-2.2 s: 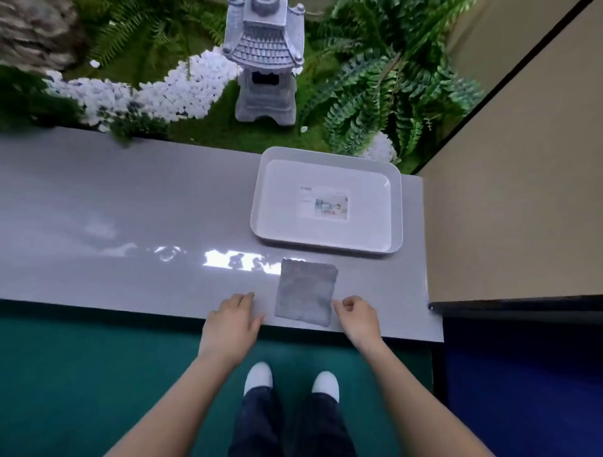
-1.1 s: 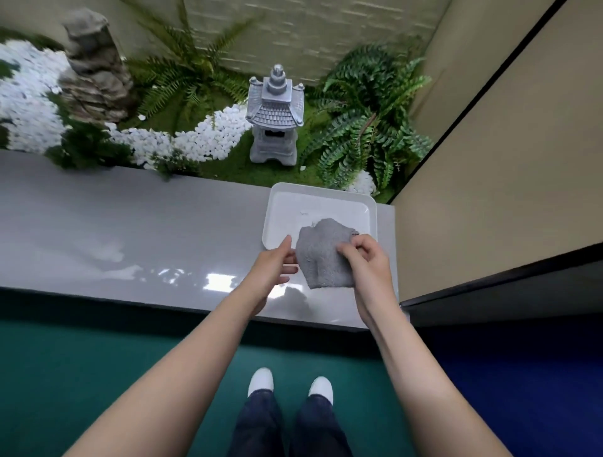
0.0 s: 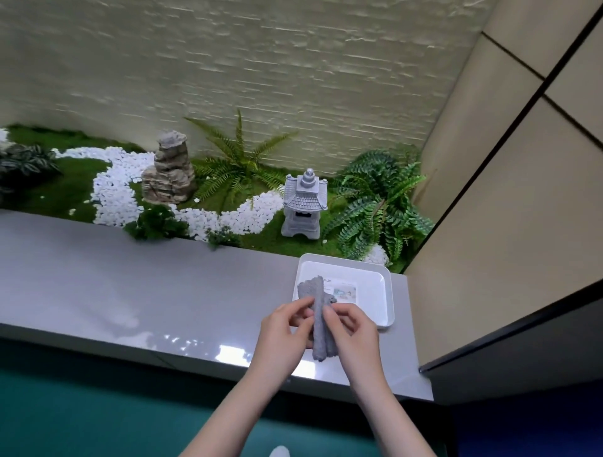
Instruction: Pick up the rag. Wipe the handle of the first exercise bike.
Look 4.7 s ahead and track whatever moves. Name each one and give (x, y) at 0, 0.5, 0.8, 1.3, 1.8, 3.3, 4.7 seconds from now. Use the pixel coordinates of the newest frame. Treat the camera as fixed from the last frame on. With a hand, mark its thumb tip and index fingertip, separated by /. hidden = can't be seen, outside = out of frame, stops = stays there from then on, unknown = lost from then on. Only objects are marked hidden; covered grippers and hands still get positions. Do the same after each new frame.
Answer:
gray rag: (319, 318) (314, 325) (323, 348) outside outside hidden hidden
left hand: (308, 316)/(317, 300) (267, 341)/(272, 327) (257, 431)/(240, 409) outside unknown
right hand: (322, 311)/(323, 312) (318, 314)/(318, 310) (328, 339)/(318, 325) outside outside unknown

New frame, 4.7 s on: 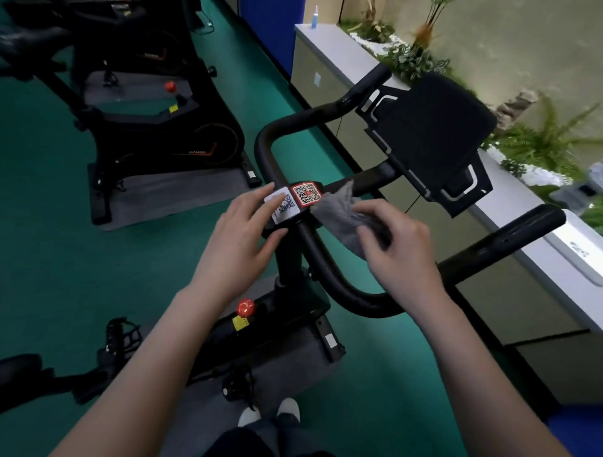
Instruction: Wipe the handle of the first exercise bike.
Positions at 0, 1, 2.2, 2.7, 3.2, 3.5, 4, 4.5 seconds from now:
gray rag: (347, 221) (325, 230) (301, 243) (316, 274) (306, 253) (294, 229) (281, 281) (273, 261)
right hand: (362, 227)/(351, 210) (327, 231)/(319, 221) (297, 258)/(303, 238) (317, 283)/(325, 271) (311, 259)/(319, 248) (295, 242)/(300, 228) (303, 272)/(311, 269) (295, 250)/(300, 244)

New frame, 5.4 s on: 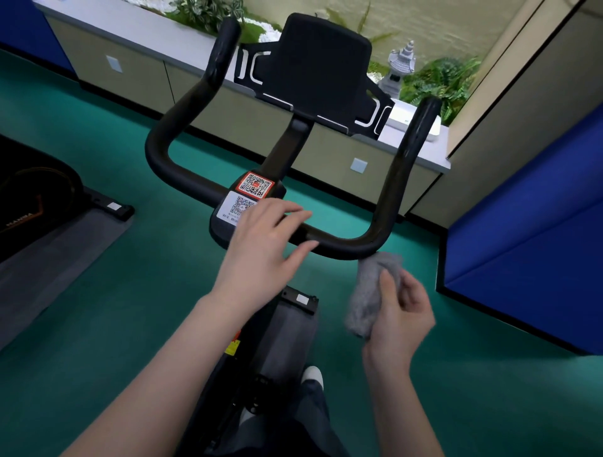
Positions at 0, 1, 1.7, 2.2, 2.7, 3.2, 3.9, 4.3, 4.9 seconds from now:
gray rag: (370, 293) (388, 222) (381, 204) (396, 164) (409, 212) (407, 208) (373, 271) (399, 218) (397, 172)
left hand: (311, 241)/(303, 214) (338, 250)/(326, 229) (353, 254)/(337, 238) (359, 251)/(340, 236) (390, 243)/(378, 218) (396, 221)/(386, 196) (391, 227)/(388, 197) (394, 225)/(390, 197) (402, 208)/(387, 191)
right hand: (384, 273)/(395, 269) (392, 219)/(388, 208) (364, 193)/(354, 196) (397, 158)/(390, 154) (416, 216)/(425, 198) (408, 209)/(419, 196) (368, 239)/(364, 234) (399, 200)/(396, 194) (408, 181)/(398, 170)

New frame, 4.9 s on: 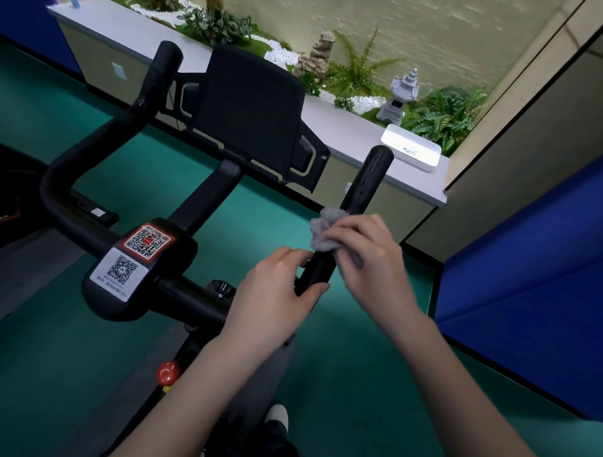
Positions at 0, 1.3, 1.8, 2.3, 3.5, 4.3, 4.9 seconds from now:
gray rag: (332, 234) (364, 212) (386, 200) (372, 215) (383, 143) (364, 145) (366, 145)
left hand: (329, 282)/(317, 257) (346, 253)/(337, 217) stops
right hand: (345, 246)/(332, 232) (373, 216)/(367, 203) (395, 194)/(401, 180) (373, 191)/(377, 183) (370, 135)/(359, 133) (357, 145)/(347, 147) (355, 144)/(344, 146)

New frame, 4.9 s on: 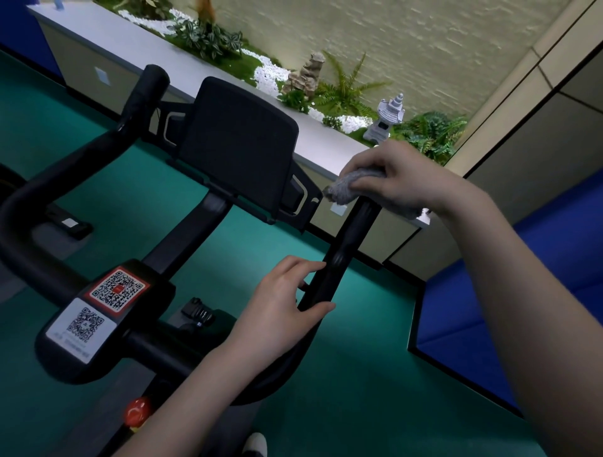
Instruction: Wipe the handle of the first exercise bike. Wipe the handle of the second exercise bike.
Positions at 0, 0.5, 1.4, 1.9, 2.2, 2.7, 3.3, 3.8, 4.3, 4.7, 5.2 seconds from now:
gray rag: (360, 187) (391, 201) outside outside outside outside (553, 379) (521, 279) (496, 225) (449, 174) (390, 138)
left hand: (335, 301)/(329, 262) (335, 301)/(331, 262) (341, 439)/(345, 381) outside/(415, 433) outside outside/(463, 452) (442, 344)/(429, 322) (433, 268)/(415, 253) (442, 222)/(424, 207) (398, 178)/(382, 170) (350, 157)/(334, 153)
right hand: (348, 185)/(337, 186) (386, 188)/(377, 181) (383, 433)/(379, 419) outside outside outside (556, 366)/(550, 358) (520, 271)/(514, 266) (493, 221)/(493, 215) (445, 172)/(447, 163) (384, 137)/(384, 130)

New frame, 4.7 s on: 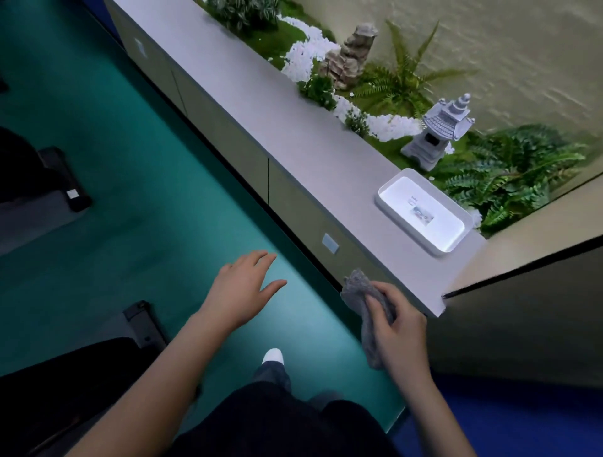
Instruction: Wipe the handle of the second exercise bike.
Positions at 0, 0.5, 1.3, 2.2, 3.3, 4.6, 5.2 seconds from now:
gray rag: (366, 311) (294, 198) (223, 85) (28, 25) outside outside outside
left hand: (283, 278)/(274, 250) (223, 215)/(213, 201) (173, 119)/(156, 116) outside outside outside outside
right hand: (368, 300)/(361, 291) (291, 192)/(281, 183) (222, 85)/(212, 75) (18, 22)/(7, 16) outside outside outside

